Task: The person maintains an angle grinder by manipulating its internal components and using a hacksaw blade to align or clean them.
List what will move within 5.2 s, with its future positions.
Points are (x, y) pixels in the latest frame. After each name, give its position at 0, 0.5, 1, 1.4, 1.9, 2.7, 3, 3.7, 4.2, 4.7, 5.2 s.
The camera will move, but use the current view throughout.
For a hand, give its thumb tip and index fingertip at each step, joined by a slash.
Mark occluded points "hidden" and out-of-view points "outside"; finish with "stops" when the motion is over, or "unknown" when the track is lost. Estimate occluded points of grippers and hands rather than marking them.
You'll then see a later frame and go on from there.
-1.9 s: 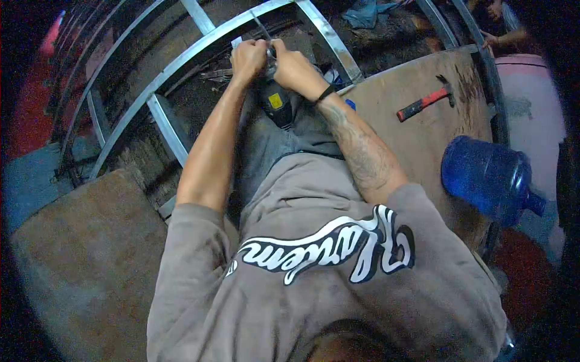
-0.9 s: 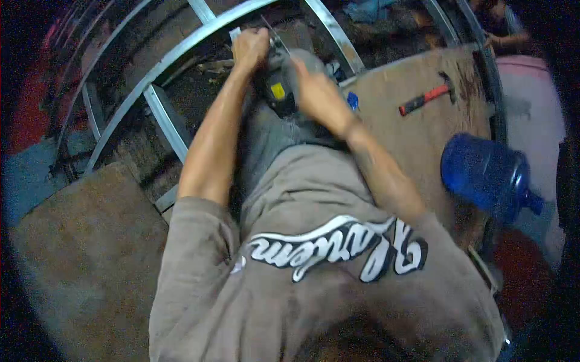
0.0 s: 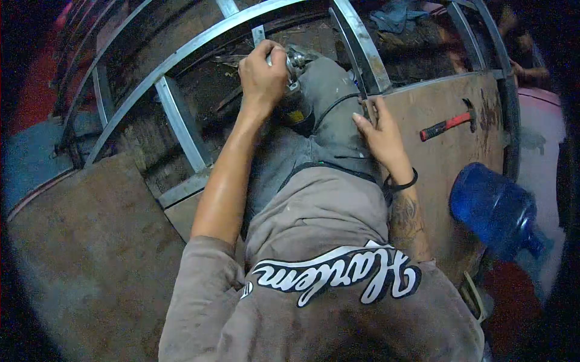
black angle grinder with silver head: (290, 95) (290, 93) (292, 92) (290, 90) (294, 88) (298, 79) (300, 80) (310, 88) (303, 90) (307, 102) (311, 100)
long blade with wooden handle: (356, 72) (313, 75) (324, 92) (319, 82) (320, 79) (356, 12) (311, 20) (331, 44) (320, 47) (318, 47) (327, 41)
left hand: (279, 47)/(280, 51) (278, 45)/(278, 48) (280, 41)/(279, 44) (281, 34)/(278, 39) (286, 34)/(282, 41) (290, 85)/(299, 52) (291, 85)/(300, 52) (310, 119)/(329, 88) (301, 123)/(320, 95) (306, 125)/(318, 95) (309, 124)/(327, 97)
right hand: (355, 114)/(366, 101) (330, 125)/(340, 114) (342, 143)/(350, 134) (332, 125)/(341, 117) (334, 123)/(343, 115) (341, 80)/(344, 60) (314, 62)/(310, 39) (333, 92)/(324, 75) (326, 92)/(317, 73) (322, 82)/(319, 81) (331, 90)/(322, 67)

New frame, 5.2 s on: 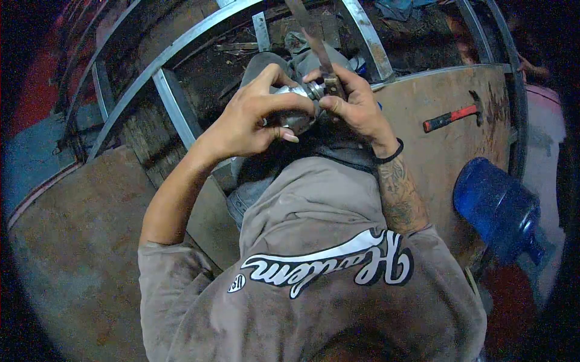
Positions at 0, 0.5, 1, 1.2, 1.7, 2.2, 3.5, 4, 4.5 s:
black angle grinder with silver head: (295, 110) (292, 110) (284, 119) (277, 116) (285, 114) (284, 119) (283, 113) (288, 109) (290, 110)
long blade with wooden handle: (315, 43) (291, 30) (298, 37) (294, 34) (296, 32) (286, 38) (299, 82) (300, 65) (299, 67)
left hand: (293, 135)/(311, 109) (291, 132)/(307, 100) (275, 147)/(297, 99) (272, 141)/(279, 82) (275, 135)/(294, 102) (281, 131)/(296, 102) (275, 123)/(292, 94) (282, 119)/(291, 83) (284, 119)/(304, 91)
right hand: (318, 99)/(310, 73) (306, 83)/(311, 79) (302, 85)/(301, 83) (300, 88)/(296, 77) (306, 73)/(308, 76) (299, 78)/(298, 72) (340, 156)/(345, 130) (336, 131)/(342, 117) (338, 130)/(348, 121)

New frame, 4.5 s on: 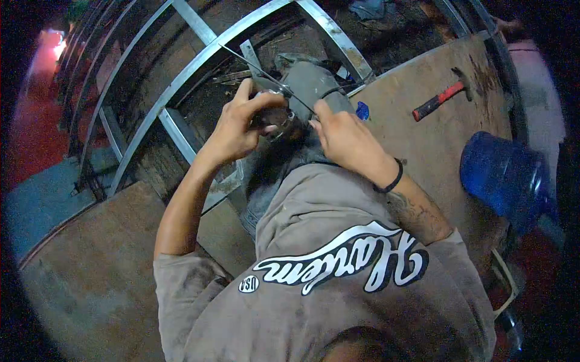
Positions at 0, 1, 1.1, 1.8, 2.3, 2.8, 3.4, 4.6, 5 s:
black angle grinder with silver head: (276, 119) (268, 117) (269, 113) (270, 124) (268, 119) (274, 120) (267, 120) (268, 129) (265, 133)
long blade with wooden handle: (276, 83) (301, 107) (305, 106) (266, 87) (268, 86) (271, 86) (278, 99) (299, 118) (314, 133)
left hand: (274, 128)/(283, 101) (256, 117)/(261, 91) (260, 118)/(266, 92) (258, 130)/(274, 109) (251, 125)/(273, 108) (261, 126)/(276, 106) (253, 124)/(263, 102) (256, 136)/(275, 118) (251, 139)/(270, 120)
right hand: (321, 128)/(329, 118) (336, 146)/(341, 135) (336, 142)/(341, 132) (304, 129)/(312, 118) (308, 129)/(318, 120) (315, 128)/(321, 119) (332, 143)/(335, 131) (338, 159)/(341, 145) (355, 179)/(357, 163)

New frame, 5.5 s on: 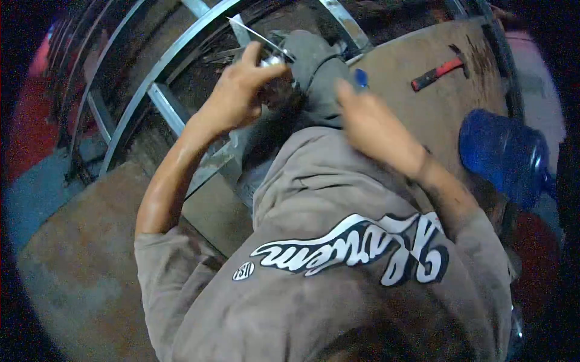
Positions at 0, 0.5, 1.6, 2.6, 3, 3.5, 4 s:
black angle grinder with silver head: (276, 85) (270, 96) (279, 77) (290, 83) (289, 81) (305, 88) (275, 73)
long blade with wooden handle: (292, 60) (306, 84) (303, 62) (349, 92) (352, 90) (291, 49) (319, 73)
left hand: (256, 92)/(282, 70) (265, 108)/(282, 90) (274, 95)/(293, 74) (285, 101)/(309, 82) (279, 101)/(305, 77) (285, 102)/(309, 86) (262, 93)/(282, 68)
right hand: (340, 106)/(340, 89) (359, 143)/(363, 127) (368, 136)/(342, 91) (397, 160)/(378, 113) (398, 165)/(379, 113) (355, 111)/(326, 71) (381, 145)/(352, 96)

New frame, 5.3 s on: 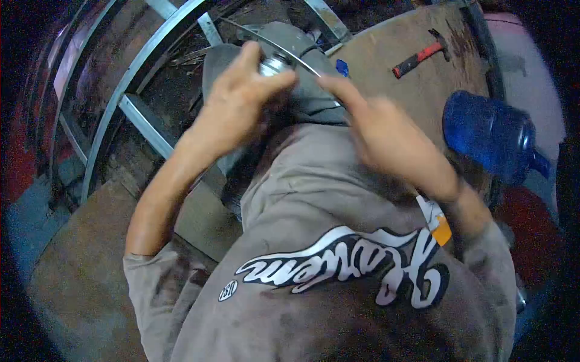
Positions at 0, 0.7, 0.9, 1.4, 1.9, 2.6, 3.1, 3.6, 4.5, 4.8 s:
black angle grinder with silver head: (274, 78) (275, 81) (262, 88) (258, 83) (260, 81) (256, 82) (255, 79) (255, 78) (282, 68) (263, 89)
long blade with wooden handle: (292, 58) (295, 61) (256, 52) (298, 26) (279, 20) (267, 28) (259, 33) (267, 27) hidden hidden
left hand: (261, 95)/(281, 72) (262, 104)/(290, 84) (256, 112)/(280, 89) (247, 112)/(276, 87) (259, 108)/(277, 90) (256, 99)/(258, 51) (261, 93)/(250, 48) (260, 90)/(252, 50) (289, 77)/(268, 51) (272, 86)/(247, 67)
right hand: (356, 121)/(327, 75) (351, 120)/(325, 75) (336, 93)/(302, 46) (307, 67)/(311, 48) (280, 62)/(274, 46) (270, 63)/(267, 45) (272, 78)/(263, 52) (266, 64)/(258, 47) (349, 261)/(317, 246) (273, 136)/(249, 98)

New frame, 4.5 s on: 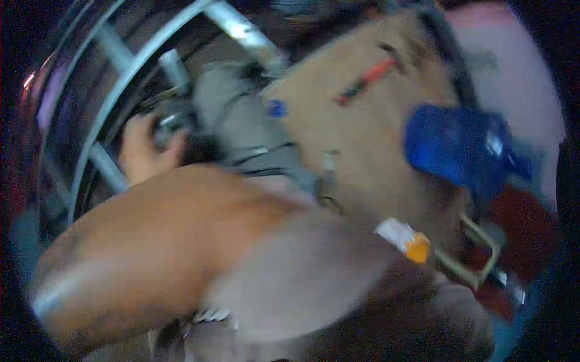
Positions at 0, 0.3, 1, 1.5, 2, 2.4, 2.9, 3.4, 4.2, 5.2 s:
black angle grinder with silver head: (174, 129) (154, 154) (144, 134) (145, 135) (139, 148) (134, 146) (133, 157) (136, 143) (129, 156) (138, 151)
long blade with wooden handle: hidden hidden (138, 107) (138, 116) (151, 107) (155, 110) (147, 119) (127, 103) (101, 80) (120, 77)
left hand: (181, 136)/(161, 116) (161, 151)/(140, 137) (152, 131)/(137, 120) (154, 134)/(136, 115) (136, 153)/(137, 121) (145, 170)/(130, 116) (132, 167)/(137, 129) (127, 170)/(144, 136) (118, 177)/(134, 145) (129, 179)/(142, 157)
right hand: (212, 305)/(183, 289) (134, 206)/(118, 179) (186, 156)/(155, 116) (196, 155)/(160, 124) (201, 146)/(195, 124) (207, 152)/(203, 133) (192, 163)/(194, 144) (227, 173)/(229, 159) (125, 123)/(134, 116) (139, 119)/(149, 123)

